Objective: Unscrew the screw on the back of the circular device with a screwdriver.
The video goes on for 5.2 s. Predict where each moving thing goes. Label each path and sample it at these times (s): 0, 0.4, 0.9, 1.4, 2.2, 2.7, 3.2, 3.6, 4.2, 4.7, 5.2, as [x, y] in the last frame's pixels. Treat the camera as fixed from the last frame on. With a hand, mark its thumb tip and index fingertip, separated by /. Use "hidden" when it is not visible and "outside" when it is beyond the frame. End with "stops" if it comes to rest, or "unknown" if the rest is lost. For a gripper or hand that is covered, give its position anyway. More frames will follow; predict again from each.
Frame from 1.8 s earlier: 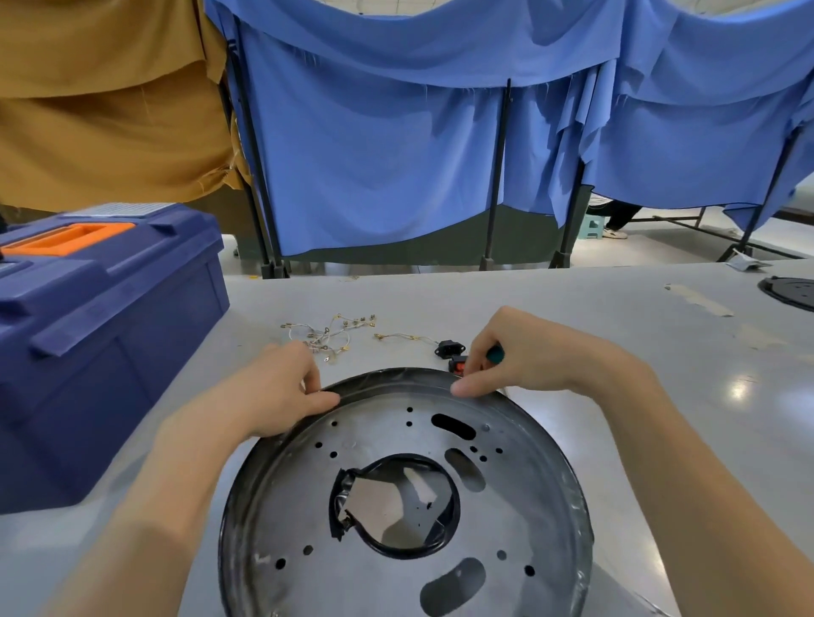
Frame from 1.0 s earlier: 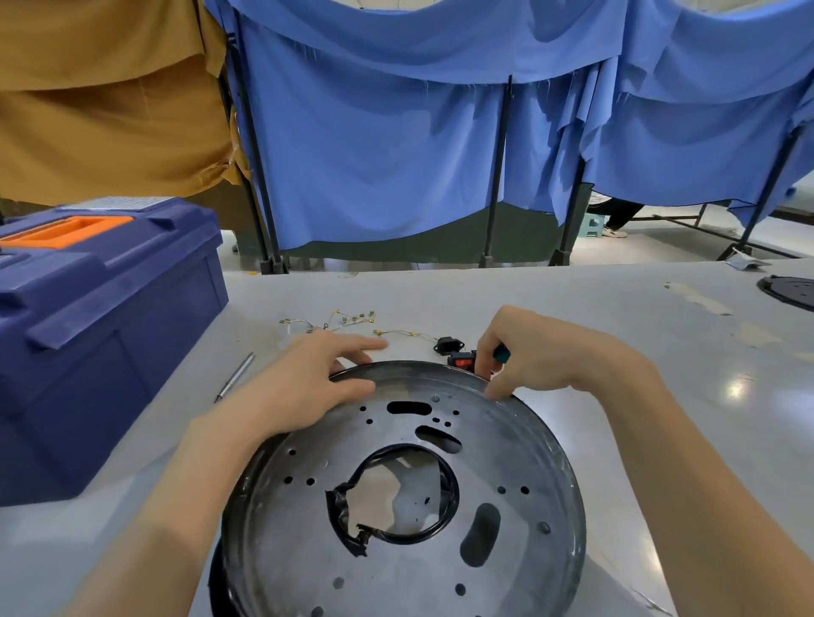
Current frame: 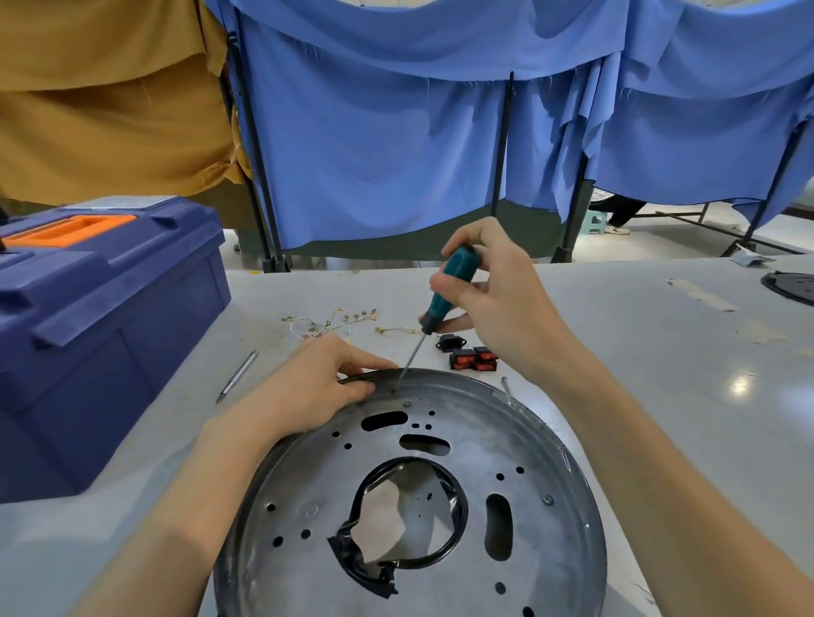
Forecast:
teal-handled screwdriver: [439, 309] [443, 315] [441, 317] [428, 315] [414, 317] [407, 317] [401, 320] [406, 316] [408, 321] [410, 322] [415, 316]
left hand: [372, 383]/[398, 359] [373, 382]/[398, 358] [373, 382]/[398, 358] [416, 343]/[426, 296] [423, 332]/[417, 334] [425, 332]/[410, 337] [419, 329]/[427, 321] [418, 329]/[418, 331] [418, 330]/[431, 320] [423, 332]/[426, 329] [418, 325]/[432, 329]
right hand: [434, 281]/[446, 256] [437, 285]/[446, 264] [434, 287]/[442, 265] [414, 287]/[431, 254] [422, 303]/[404, 264] [422, 304]/[386, 267] [374, 292]/[378, 261] [393, 289]/[386, 258] [380, 294]/[388, 259] [379, 289]/[384, 257] [415, 283]/[396, 258]

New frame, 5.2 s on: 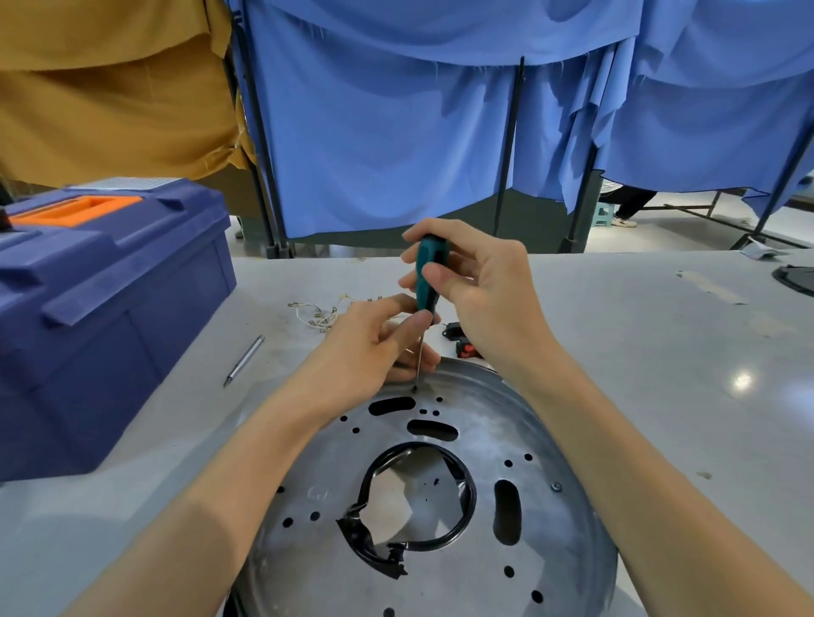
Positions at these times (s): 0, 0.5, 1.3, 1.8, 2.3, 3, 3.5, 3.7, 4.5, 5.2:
left hand: [428, 311]/[442, 316] [439, 320]/[437, 304] [436, 311]/[441, 312] [431, 316]/[438, 307] [431, 313]/[442, 308] [432, 317]/[419, 318] [434, 318]/[427, 312] [429, 308]/[435, 311] stops
right hand: [426, 268]/[407, 242] [410, 271]/[396, 241] [437, 282]/[400, 227] [436, 278]/[402, 217] [435, 276]/[402, 232] [393, 278]/[392, 231] [392, 277]/[390, 224] [428, 271]/[408, 227] [429, 269]/[406, 219] [400, 268]/[400, 230]

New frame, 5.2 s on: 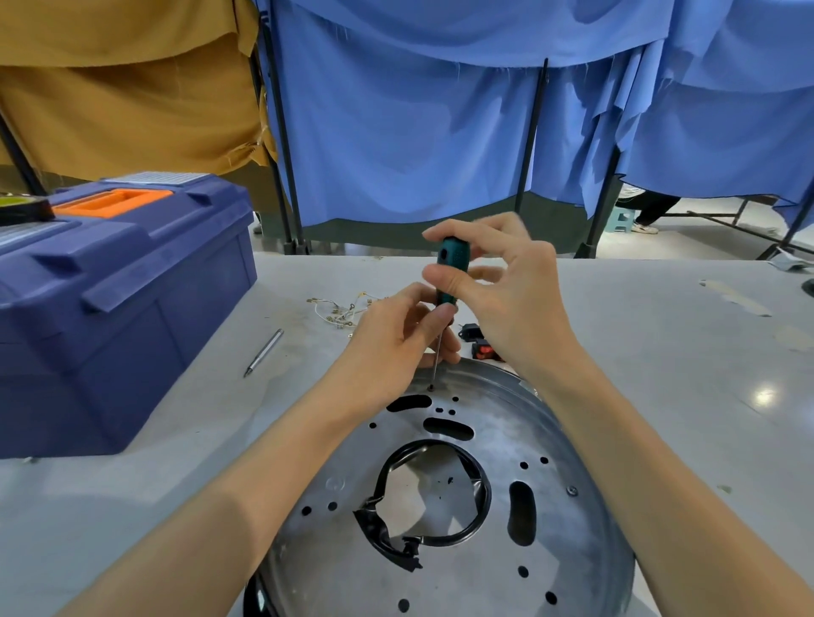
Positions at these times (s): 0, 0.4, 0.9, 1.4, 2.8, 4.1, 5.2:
left hand: [446, 304]/[456, 309] [449, 311]/[458, 302] [453, 309]/[455, 313] [451, 311]/[460, 303] [451, 308]/[460, 309] [450, 308]/[458, 311] [454, 312]/[441, 318]
right hand: [423, 267]/[425, 229] [419, 267]/[419, 235] [426, 268]/[421, 232] [448, 267]/[434, 219] [452, 275]/[431, 225] [447, 267]/[423, 227] [420, 268]/[415, 229]

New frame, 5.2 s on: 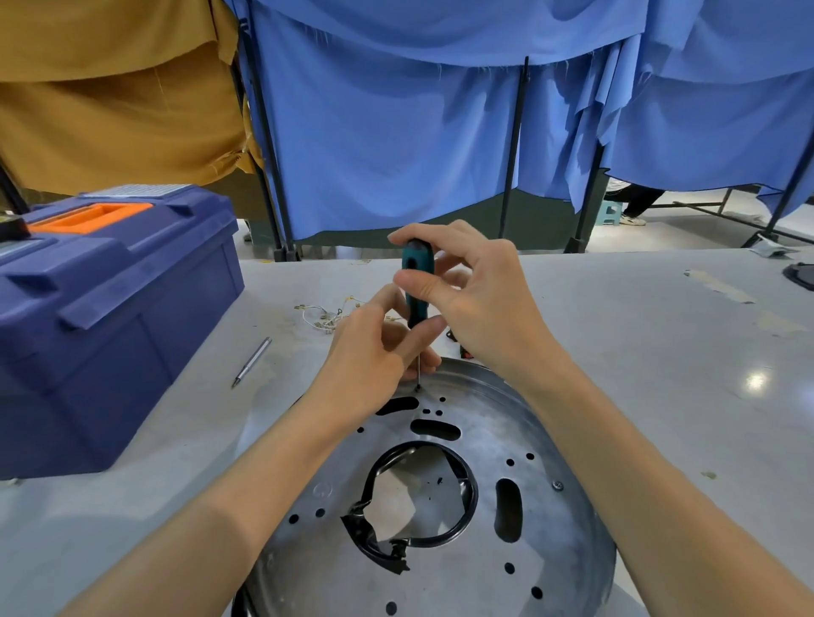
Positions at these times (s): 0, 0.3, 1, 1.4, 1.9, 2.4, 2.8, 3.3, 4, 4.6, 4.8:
left hand: [436, 314]/[424, 320] [436, 310]/[434, 313] [436, 310]/[425, 314] [438, 316]/[433, 304] [438, 313]/[432, 312] [438, 311]/[425, 316] [440, 316]/[423, 316] [442, 315]/[422, 323] [429, 310]/[434, 312] [441, 319]/[427, 316] [429, 309]/[434, 307]
right hand: [398, 272]/[391, 233] [408, 268]/[392, 241] [409, 273]/[401, 219] [390, 277]/[390, 236] [390, 279]/[391, 229] [403, 273]/[394, 218] [399, 273]/[389, 230] [400, 273]/[395, 219] [413, 273]/[398, 240] [394, 277]/[393, 242] [408, 274]/[406, 214]

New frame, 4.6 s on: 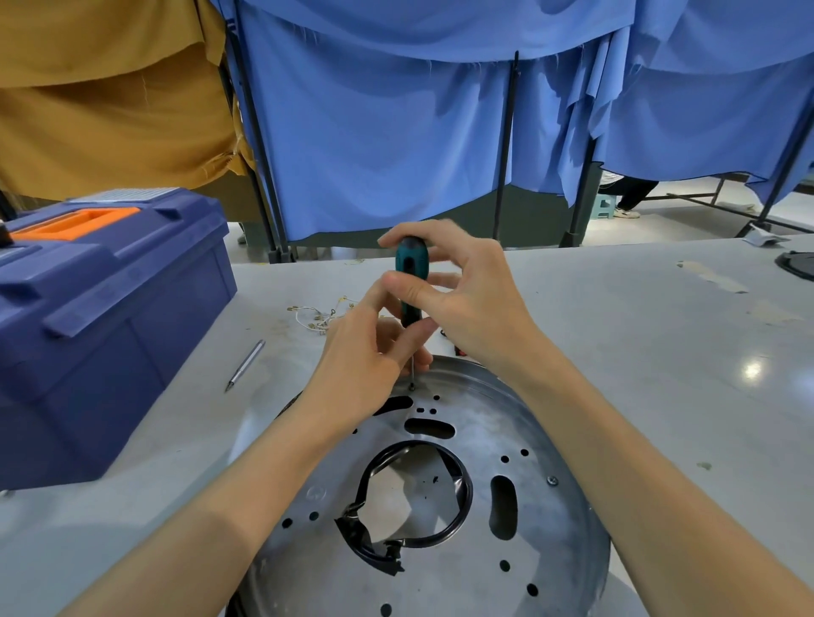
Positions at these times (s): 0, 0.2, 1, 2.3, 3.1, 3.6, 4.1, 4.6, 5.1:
left hand: [432, 316]/[418, 314] [420, 307]/[426, 305] [429, 317]/[415, 316] [427, 315]/[416, 317] [411, 304]/[426, 312] [418, 307]/[418, 314] [411, 303]/[419, 304] [419, 304]/[418, 310] [420, 305]/[416, 312]
right hand: [383, 275]/[381, 240] [397, 273]/[394, 212] [378, 275]/[379, 235] [390, 273]/[386, 231] [400, 273]/[391, 234] [391, 271]/[389, 233] [403, 274]/[384, 237] [382, 270]/[388, 235] [387, 271]/[393, 232]

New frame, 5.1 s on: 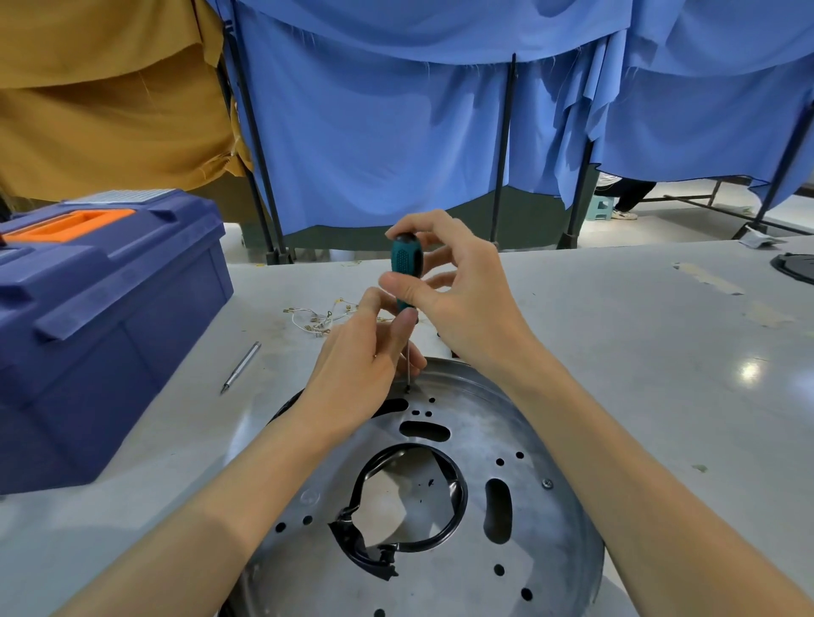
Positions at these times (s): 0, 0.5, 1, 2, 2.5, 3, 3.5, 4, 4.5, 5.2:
right hand: [381, 273]/[387, 234] [390, 276]/[386, 230] [406, 273]/[390, 226] [383, 273]/[379, 229] [395, 273]/[387, 223] [401, 276]/[391, 230] [382, 270]/[381, 228] [391, 268]/[386, 219] [402, 265]/[385, 230] [402, 273]/[392, 222]

